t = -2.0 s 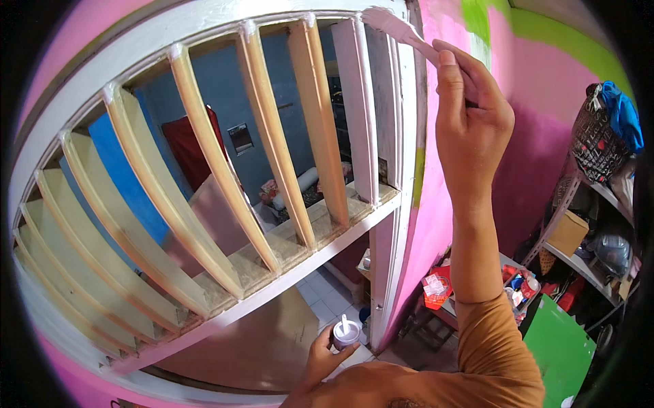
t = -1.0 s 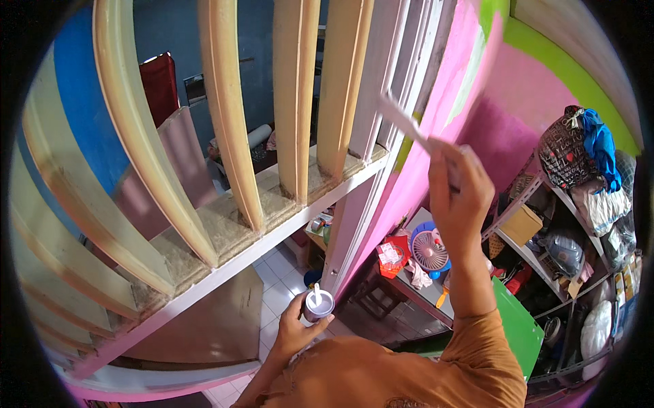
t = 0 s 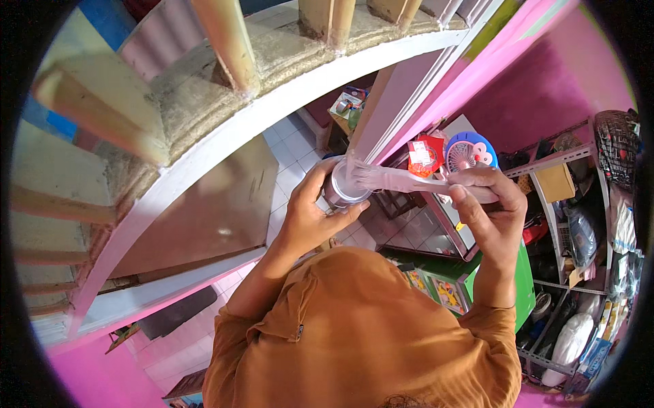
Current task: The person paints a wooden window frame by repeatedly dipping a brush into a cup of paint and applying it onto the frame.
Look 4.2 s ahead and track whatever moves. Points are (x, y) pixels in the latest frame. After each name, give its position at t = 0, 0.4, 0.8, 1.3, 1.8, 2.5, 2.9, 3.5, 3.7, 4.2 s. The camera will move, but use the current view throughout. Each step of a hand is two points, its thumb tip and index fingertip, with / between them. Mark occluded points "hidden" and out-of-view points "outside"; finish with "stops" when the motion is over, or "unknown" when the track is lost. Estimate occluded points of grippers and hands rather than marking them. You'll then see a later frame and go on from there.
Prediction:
paint-covered paintbrush: (419, 183) (397, 187) (423, 165) (440, 156) (461, 139) (480, 120) (472, 103) (509, 1) (500, 40) (492, 63)
small paint cup with stirrer: (347, 185) (352, 189) (356, 183) (374, 163) (392, 149) (400, 126) (385, 114) (372, 119) (363, 133) (347, 164)
left hand: (362, 205)/(344, 162) (366, 208)/(351, 167) (366, 204)/(351, 155) (389, 194)/(371, 136) (412, 184)/(391, 120) (421, 158)/(402, 100) (404, 139)/(387, 92) (390, 144)/(372, 101) (380, 159)/(363, 114) (364, 189)/(345, 142)
right hand: (453, 190)/(455, 180) (416, 192)/(415, 178) (464, 157)/(458, 153) (486, 150)/(474, 151) (513, 149)/(498, 144) (532, 143)/(520, 130) (522, 124)/(508, 112) (564, 56)/(550, 38) (552, 88)/(544, 69) (525, 100)/(530, 87)

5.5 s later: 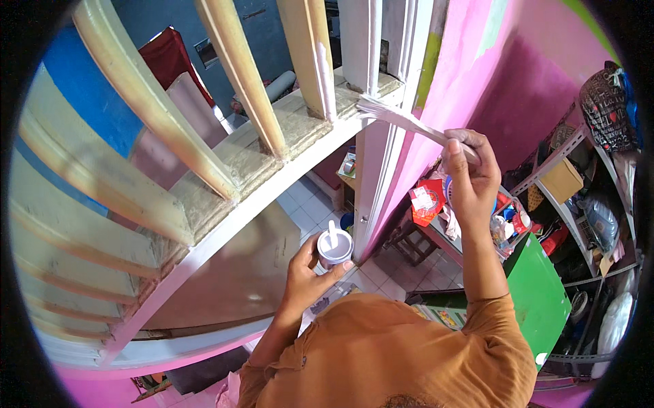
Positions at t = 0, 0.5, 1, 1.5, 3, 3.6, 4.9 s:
paint-covered paintbrush: (417, 126) (414, 144) (426, 128) (398, 160) (388, 166) (353, 195) (416, 134)
small paint cup with stirrer: (334, 249) (336, 251) (335, 253) (334, 256) (328, 261) (331, 260) (326, 263)
left hand: (350, 264)/(333, 234) (351, 266)/(335, 237) (349, 267)/(334, 238) (348, 269)/(335, 241) (340, 276)/(328, 248) stops
right hand: (450, 148)/(447, 138) (446, 161)/(447, 154) (454, 150)/(456, 140) (417, 178)/(429, 165) (388, 197)/(410, 181) (363, 225)/(385, 199) (416, 157)/(431, 148)

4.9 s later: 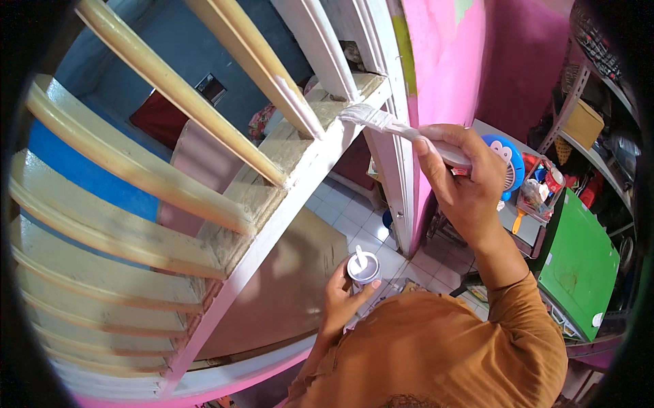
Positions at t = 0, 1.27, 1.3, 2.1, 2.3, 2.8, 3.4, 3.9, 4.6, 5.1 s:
paint-covered paintbrush: (403, 131) (426, 98) (423, 103) (431, 90) (425, 101) (430, 97) (421, 110) (369, 179) (333, 222) (330, 219)
right hand: (409, 153)/(422, 141) (438, 109)/(448, 102) (435, 113)/(445, 105) (445, 98)/(449, 93) (439, 111)/(448, 105) (437, 109)/(447, 103) (433, 118)/(442, 110) (380, 199)/(393, 179) (351, 251)/(362, 225) (346, 250)/(349, 225)

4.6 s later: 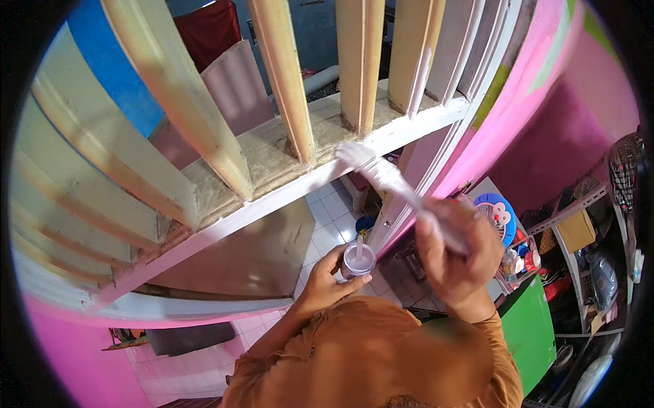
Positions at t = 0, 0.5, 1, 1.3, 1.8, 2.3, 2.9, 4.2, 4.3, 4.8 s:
paint-covered paintbrush: (403, 191) (409, 186) (381, 212) (439, 176) (386, 210) (374, 203) (410, 183) (459, 157) (436, 170) (337, 234)
small paint cup with stirrer: (358, 261) (355, 263) (354, 261) (348, 262) (352, 262) (352, 260) (346, 262) (350, 259) (350, 261) (340, 264)
left hand: (367, 279)/(357, 244) (364, 280)/(353, 245) (361, 279)/(351, 242) (358, 279)/(348, 242) (361, 279)/(352, 246) (363, 277)/(350, 246) (358, 278)/(346, 245) (361, 276)/(349, 245) (362, 276)/(348, 244) (351, 279)/(335, 248)
right hand: (403, 225)/(432, 205) (404, 222)/(432, 198) (403, 235)/(422, 211) (440, 205)/(459, 189) (392, 237)/(429, 210) (387, 233)/(401, 214) (421, 207)/(444, 191) (468, 172)/(481, 168) (444, 190)/(459, 180) (360, 271)/(370, 252)

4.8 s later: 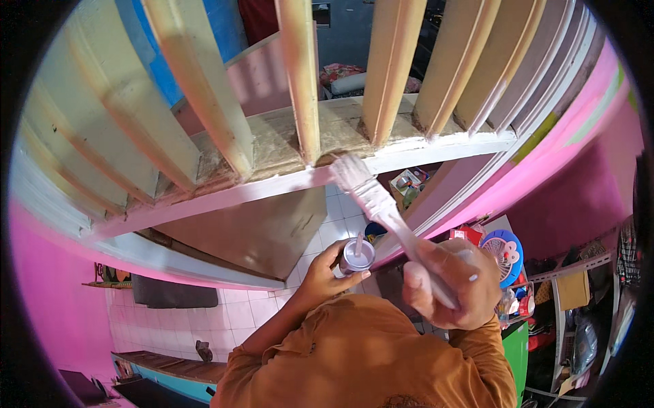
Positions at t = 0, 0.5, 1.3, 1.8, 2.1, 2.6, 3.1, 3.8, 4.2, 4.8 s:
paint-covered paintbrush: (390, 219) (374, 206) (408, 235) (371, 235) (381, 227) (397, 219) (407, 212) (398, 201) (386, 220) (413, 216)
small paint cup with stirrer: (357, 258) (352, 256) (344, 237) (340, 242) (337, 241) (340, 229) (343, 226) (341, 225) (333, 231) (336, 240)
left hand: (364, 275)/(355, 241) (361, 275)/(352, 240) (355, 258)/(337, 218) (352, 263)/(335, 222) (348, 264)/(331, 219) (354, 254)/(337, 207) (359, 253)/(342, 200) (355, 251)/(339, 201) (345, 256)/(332, 208) (346, 262)/(336, 218)
right hand: (400, 260)/(421, 242) (387, 243)/(406, 224) (443, 234)/(448, 223) (391, 237)/(384, 226) (401, 227)/(398, 215) (425, 219)/(427, 210) (454, 194)/(443, 208) (421, 230)/(432, 221) (407, 251)/(416, 243) (413, 244)/(425, 241)

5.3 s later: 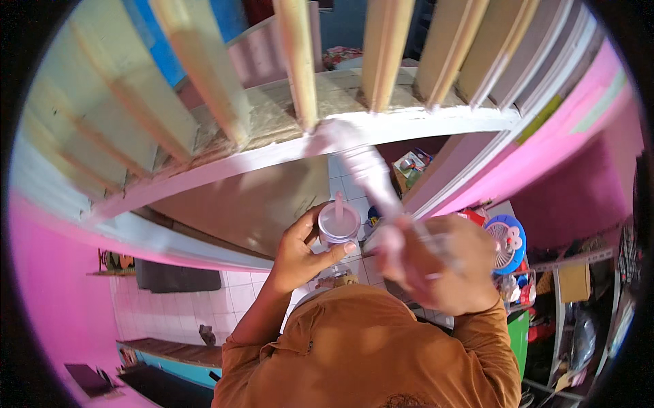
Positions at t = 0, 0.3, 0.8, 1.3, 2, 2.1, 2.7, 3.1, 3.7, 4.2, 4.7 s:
paint-covered paintbrush: (382, 194) (353, 190) (347, 194) (306, 205) (358, 181) (350, 184) (267, 211) (259, 210) (236, 216) (218, 219) (236, 201)
small paint cup with stirrer: (338, 224) (331, 237) (321, 248) (314, 247) (303, 246) (302, 246) (298, 247) (296, 253) (282, 253) stops
left hand: (349, 248)/(335, 204) (345, 259)/(324, 218) (338, 267)/(311, 230) (330, 266)/(310, 229) unknown
right hand: (390, 236)/(397, 233) (379, 226)/(383, 215) (363, 220)/(369, 210) (338, 222)/(346, 221) (375, 213)/(376, 213) (369, 212)/(369, 214) (287, 246)/(283, 248) (282, 235)/(271, 237) (268, 238)/(232, 234) (243, 243)/(228, 245) (270, 232)/(247, 224)

